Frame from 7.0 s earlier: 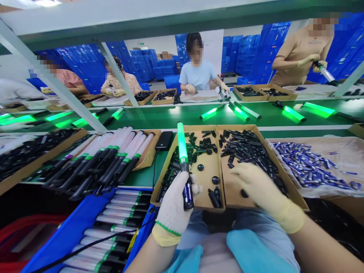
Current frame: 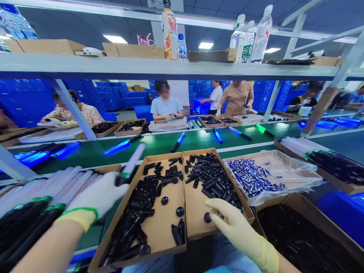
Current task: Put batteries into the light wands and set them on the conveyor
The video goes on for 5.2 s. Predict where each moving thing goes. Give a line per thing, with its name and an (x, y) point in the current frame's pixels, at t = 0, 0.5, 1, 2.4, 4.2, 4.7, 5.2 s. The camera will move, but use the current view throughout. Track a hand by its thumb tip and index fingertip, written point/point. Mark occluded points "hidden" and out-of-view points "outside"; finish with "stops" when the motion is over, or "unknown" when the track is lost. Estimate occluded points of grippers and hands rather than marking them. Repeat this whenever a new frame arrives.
light wand with black handle: hidden (208, 193) (199, 188) (190, 193) (195, 197) (194, 197) hidden
blue battery: hidden hidden hidden (189, 220) (198, 223) (197, 222) hidden
right hand: (210, 214)/(204, 203) (208, 177)/(210, 177) (256, 182)/(251, 184) (193, 224)/(193, 225) (200, 224)/(199, 230) (201, 235)/(195, 217) (225, 207)/(216, 194)

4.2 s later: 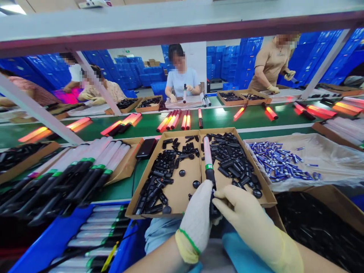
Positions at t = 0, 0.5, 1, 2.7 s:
light wand with black handle: (210, 173) (209, 174) hidden (181, 170)
blue battery: (213, 197) (212, 196) hidden (168, 200)
right hand: (215, 199)/(214, 204) (216, 209)/(209, 191) (243, 188)/(234, 173) (188, 190)/(178, 181)

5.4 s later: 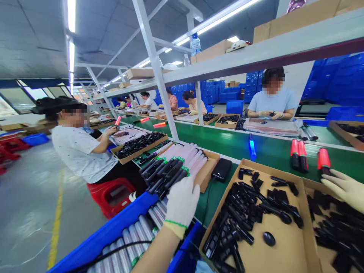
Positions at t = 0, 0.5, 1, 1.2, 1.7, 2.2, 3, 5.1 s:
light wand with black handle: hidden hidden (320, 264) outside outside outside (325, 269) hidden

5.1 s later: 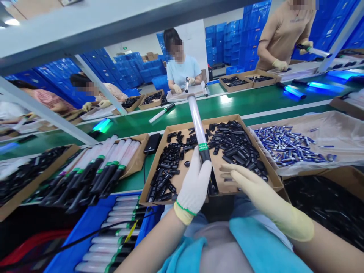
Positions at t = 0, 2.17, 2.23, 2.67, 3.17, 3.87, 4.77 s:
light wand with black handle: hidden (215, 168) (217, 169) (214, 167) (212, 167) (194, 163) (165, 165)
blue battery: hidden (209, 188) (210, 191) (206, 188) (199, 192) (166, 202) (133, 198)
blue battery: hidden hidden hidden hidden (270, 145) (164, 201) (136, 197)

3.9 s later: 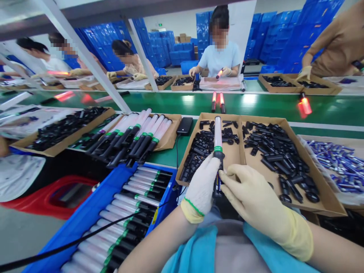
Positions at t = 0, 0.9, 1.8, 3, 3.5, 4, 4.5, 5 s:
light wand with black handle: (218, 154) (188, 148) (213, 146) (250, 105) (260, 105) (271, 105) stops
light wand with black handle: hidden hidden hidden hidden hidden (140, 130) (250, 148) (273, 154)
blue battery: (217, 183) (181, 169) hidden hidden hidden hidden hidden hidden
blue battery: (220, 180) (184, 169) hidden hidden hidden hidden hidden hidden
left hand: (219, 164)/(216, 157) (177, 151)/(185, 155) (211, 160)/(215, 149) (189, 137)/(194, 136) (157, 150)/(155, 150) (151, 141)/(149, 146) (245, 154)/(252, 164) (268, 159)/(280, 165)
right hand: (225, 185)/(219, 179) (225, 162)/(221, 164) (218, 171)/(215, 165) (258, 118)/(250, 118) unknown

